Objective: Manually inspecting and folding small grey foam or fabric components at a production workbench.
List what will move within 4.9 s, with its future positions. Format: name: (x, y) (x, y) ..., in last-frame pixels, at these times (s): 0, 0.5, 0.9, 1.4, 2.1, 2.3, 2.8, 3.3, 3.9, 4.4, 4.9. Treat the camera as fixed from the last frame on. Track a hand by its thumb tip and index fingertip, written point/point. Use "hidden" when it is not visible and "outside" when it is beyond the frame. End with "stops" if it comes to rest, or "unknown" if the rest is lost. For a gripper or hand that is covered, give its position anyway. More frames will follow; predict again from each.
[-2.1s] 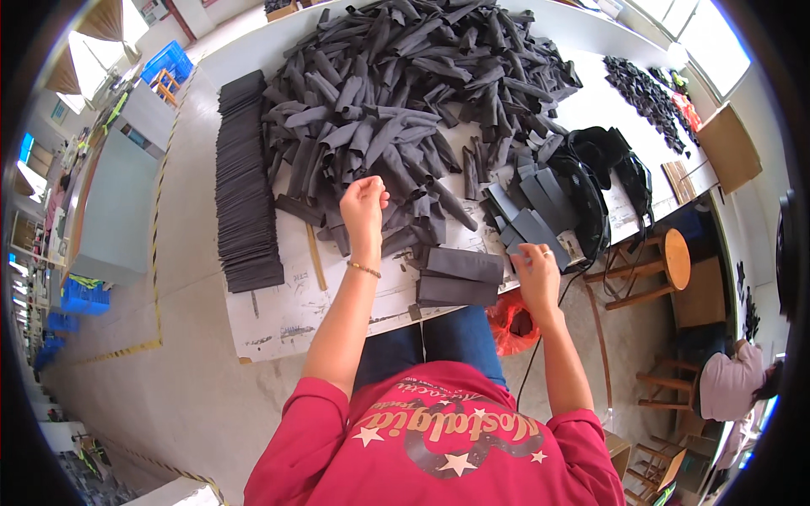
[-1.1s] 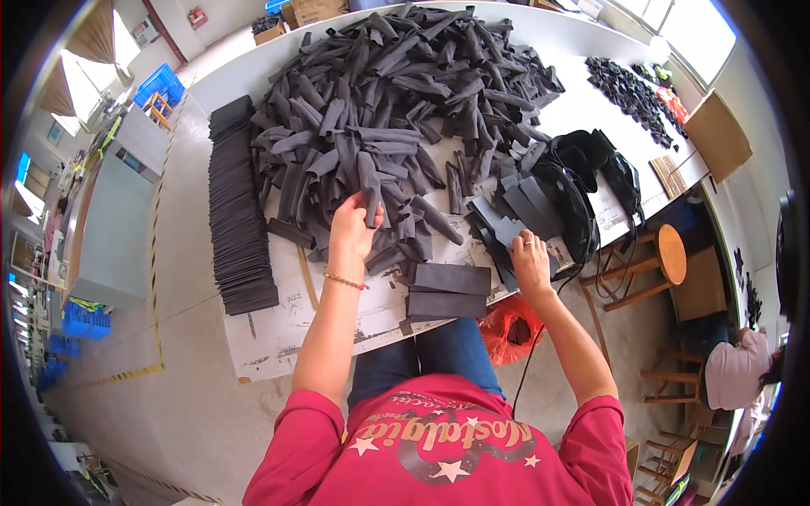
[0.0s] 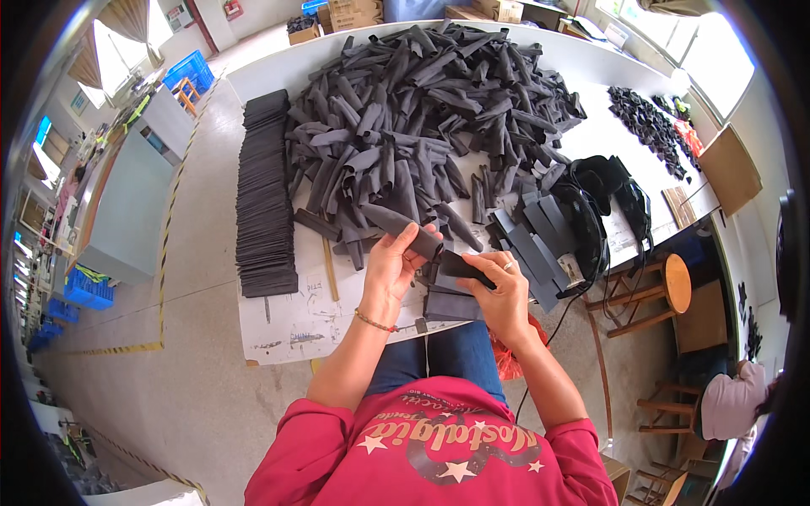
grey fabric sleeve: (402, 230) (409, 236) (416, 241) (392, 247) (396, 249) (396, 253) (393, 245) (398, 254) (392, 255) (407, 270) (459, 302)
left hand: (412, 225)/(416, 225) (419, 231)/(424, 230) (429, 237)/(432, 234) (421, 236)/(434, 233) (418, 242)/(433, 235) (417, 244)/(431, 237) (393, 229)/(411, 220) (407, 242)/(423, 232) (397, 243)/(416, 231) (373, 249)/(388, 235) (419, 276)/(418, 270)
right hand: (466, 281)/(469, 259) (468, 276)/(468, 260) (466, 273)/(466, 251) (450, 285)/(455, 266) (442, 290)/(449, 275) (443, 291)/(448, 274) (452, 284)/(457, 279) (443, 284)/(448, 279) (434, 285)/(440, 283) (440, 276)/(446, 272) (496, 297)/(496, 301)

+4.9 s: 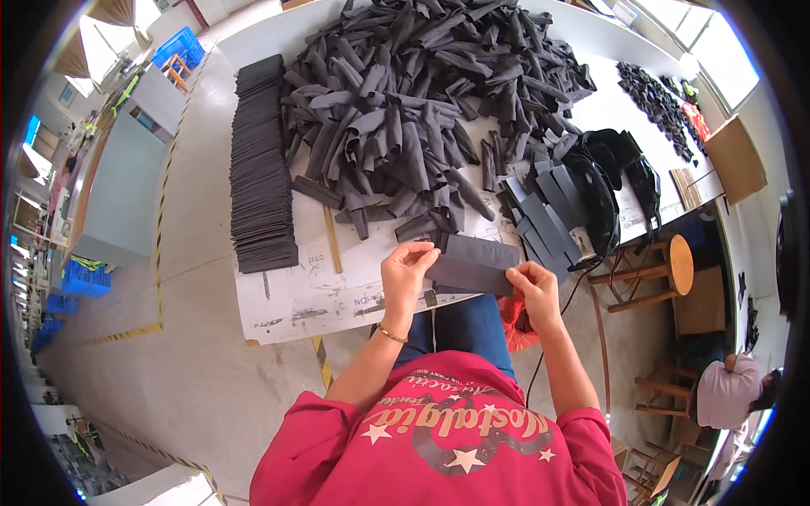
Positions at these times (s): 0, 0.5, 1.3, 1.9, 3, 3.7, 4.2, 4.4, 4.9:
grey fabric sleeve: hidden hidden (403, 154) (406, 188) (424, 208) (405, 217) (396, 221) (393, 223) (391, 227)
flat dark grey insert strip: (542, 225) (542, 225) (553, 229) (504, 230) (497, 231) hidden hidden hidden hidden
left hand: (429, 247)/(428, 240) (422, 185)/(417, 184) (401, 164)/(400, 166) (412, 190)/(416, 186) (431, 210)/(437, 197) (435, 210)/(450, 202) (412, 206)/(429, 198) (411, 209)/(429, 203) (417, 217)/(436, 210)
right hand: (510, 270)/(509, 275) (549, 250)/(553, 248) (537, 233)/(540, 226) (495, 243)/(515, 234) (481, 241)/(484, 218) (459, 262)/(464, 239) (460, 263)/(466, 251) (454, 258)/(458, 249) (446, 261)/(451, 250)

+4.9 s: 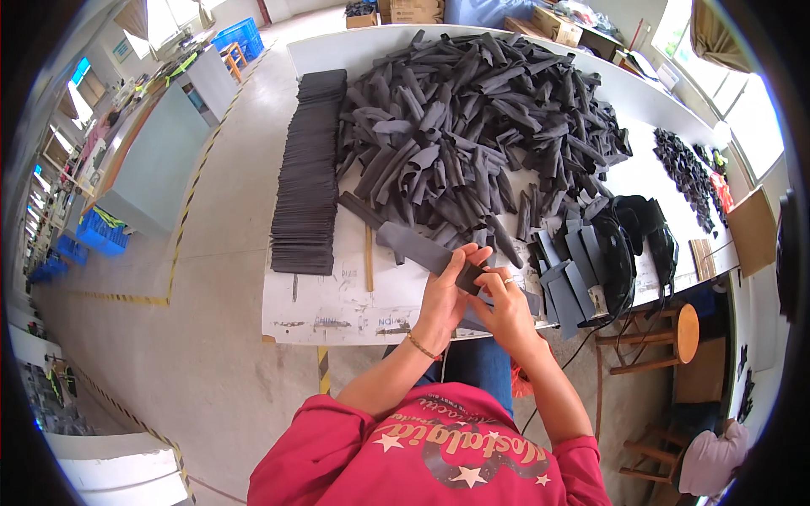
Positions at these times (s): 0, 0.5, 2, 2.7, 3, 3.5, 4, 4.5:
grey fabric sleeve: (430, 256) (433, 255) (433, 256) (436, 257) (451, 271) (487, 281) (487, 288) (507, 332)
left hand: (456, 251)/(473, 247) (440, 239)/(456, 231) (443, 244)/(462, 237) (447, 243)/(467, 235) (419, 245)/(430, 241) (452, 253)/(463, 249) (461, 265)/(461, 270) (492, 305)/(496, 307)
right hand: (474, 295)/(481, 286) (484, 291)/(490, 287) (473, 292)/(476, 284) (480, 269)/(474, 277) (493, 291)/(500, 288) (520, 299)/(527, 297) (501, 334)/(505, 320) (517, 299)/(509, 301)

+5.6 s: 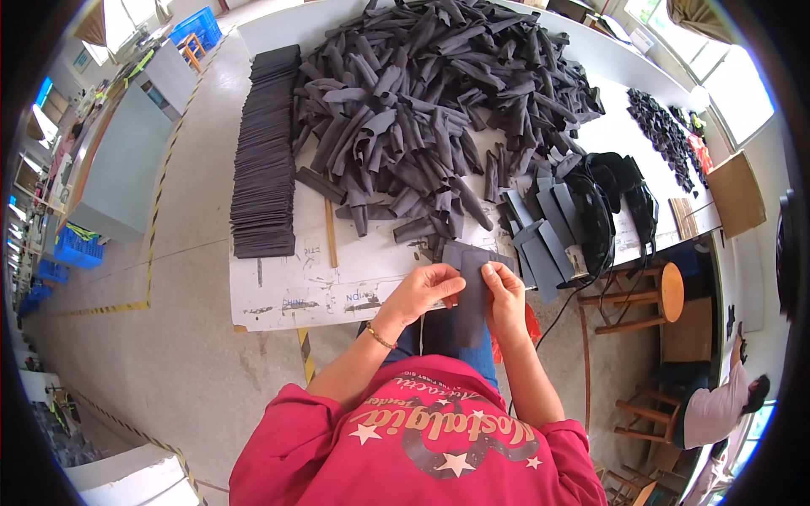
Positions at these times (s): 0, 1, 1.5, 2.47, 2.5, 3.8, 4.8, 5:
grey fabric sleeve: hidden hidden hidden hidden hidden (460, 187) (423, 208) (427, 214)
flat dark grey insert strip: hidden hidden (537, 255) (537, 255) (537, 255) (542, 247) (482, 255) (483, 256)
left hand: (462, 282)/(461, 287) (459, 278)/(463, 289) (435, 302)/(440, 299) (418, 179)/(413, 187) (416, 177)/(411, 186) (454, 166)/(459, 166) (425, 202)/(426, 198) (431, 207)/(434, 203)
right hand: (486, 267)/(479, 267) (495, 262)/(489, 263) (507, 287)/(506, 287) (551, 251)/(559, 242) (550, 253)/(558, 242) (523, 254)/(531, 232) (482, 271)/(488, 241) (486, 268)/(489, 244)

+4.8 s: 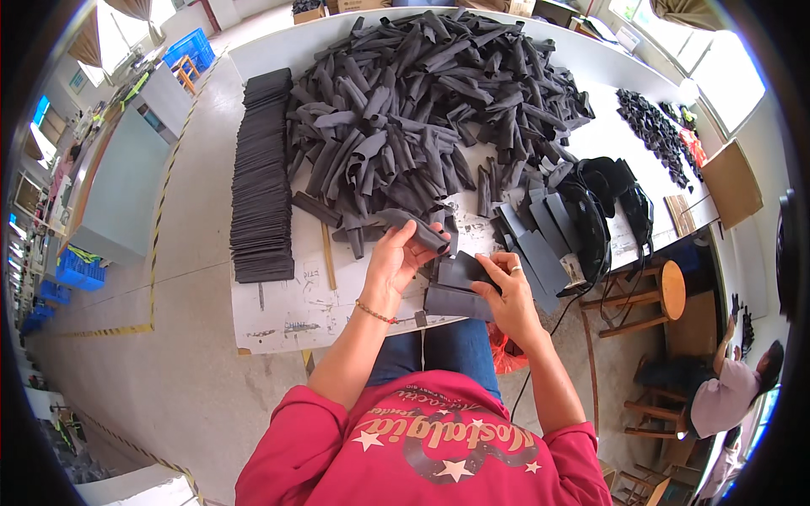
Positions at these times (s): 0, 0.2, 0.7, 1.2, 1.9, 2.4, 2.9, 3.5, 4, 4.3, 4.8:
grey fabric sleeve: (415, 229) (420, 235) (428, 235) (434, 242) (416, 246) (412, 247) (411, 247) (413, 239) (408, 239) stops
flat dark grey insert strip: (475, 272) (476, 273) (482, 271) (501, 275) hidden hidden hidden hidden hidden hidden hidden
left hand: (417, 223)/(418, 219) (423, 228)/(426, 224) (430, 229)/(433, 226) (439, 237)/(435, 227) (448, 244)/(461, 239) (437, 239)/(452, 234) (424, 230)/(440, 224) (410, 220)/(425, 213) (420, 229)/(437, 224) (423, 232)/(439, 227) (426, 237)/(443, 230)
right hand: (476, 288)/(480, 258) (480, 284)/(481, 261) (478, 281)/(479, 256) (478, 278)/(483, 251) (448, 288)/(460, 266) (450, 287)/(459, 274) (463, 293)/(471, 280) (465, 281)/(474, 276) (455, 279)/(460, 273) stops

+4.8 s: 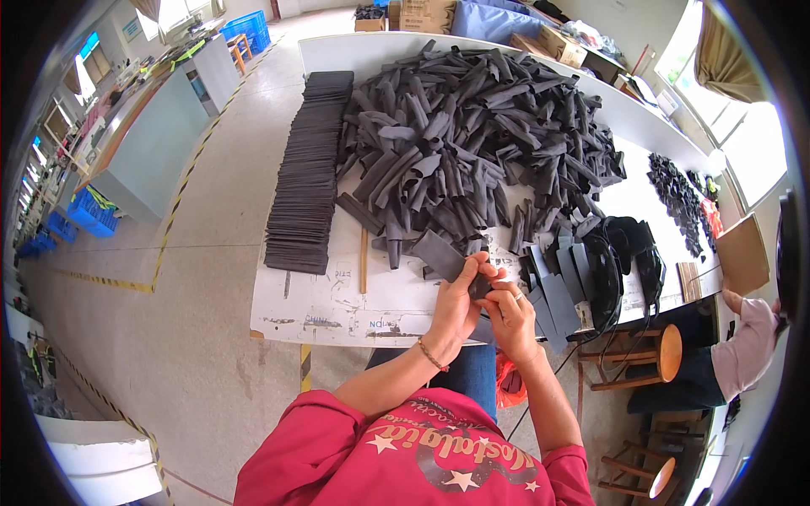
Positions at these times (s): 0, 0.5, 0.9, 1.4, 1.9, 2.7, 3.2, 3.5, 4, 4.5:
grey fabric sleeve: (449, 263) (447, 258) (456, 265) (446, 270) (467, 278) (449, 272) (447, 266) (453, 276) (469, 275) (486, 288)
left hand: (468, 260)/(483, 256) (461, 249)/(478, 247) (455, 240)/(471, 238) (421, 226)/(435, 221) (452, 232)/(463, 230) (419, 234)/(440, 229) (413, 230)/(431, 221) (417, 232)/(434, 226) (426, 245)/(436, 256) (453, 273)/(454, 276)
right hand: (482, 302)/(490, 298) (478, 304)/(487, 299) (480, 308)/(488, 304) (467, 312)/(479, 309) (482, 313)/(491, 311) (472, 304)/(481, 297) (489, 286)/(485, 288) (484, 284)/(478, 288) (510, 302)/(506, 291) (523, 299)/(520, 298)

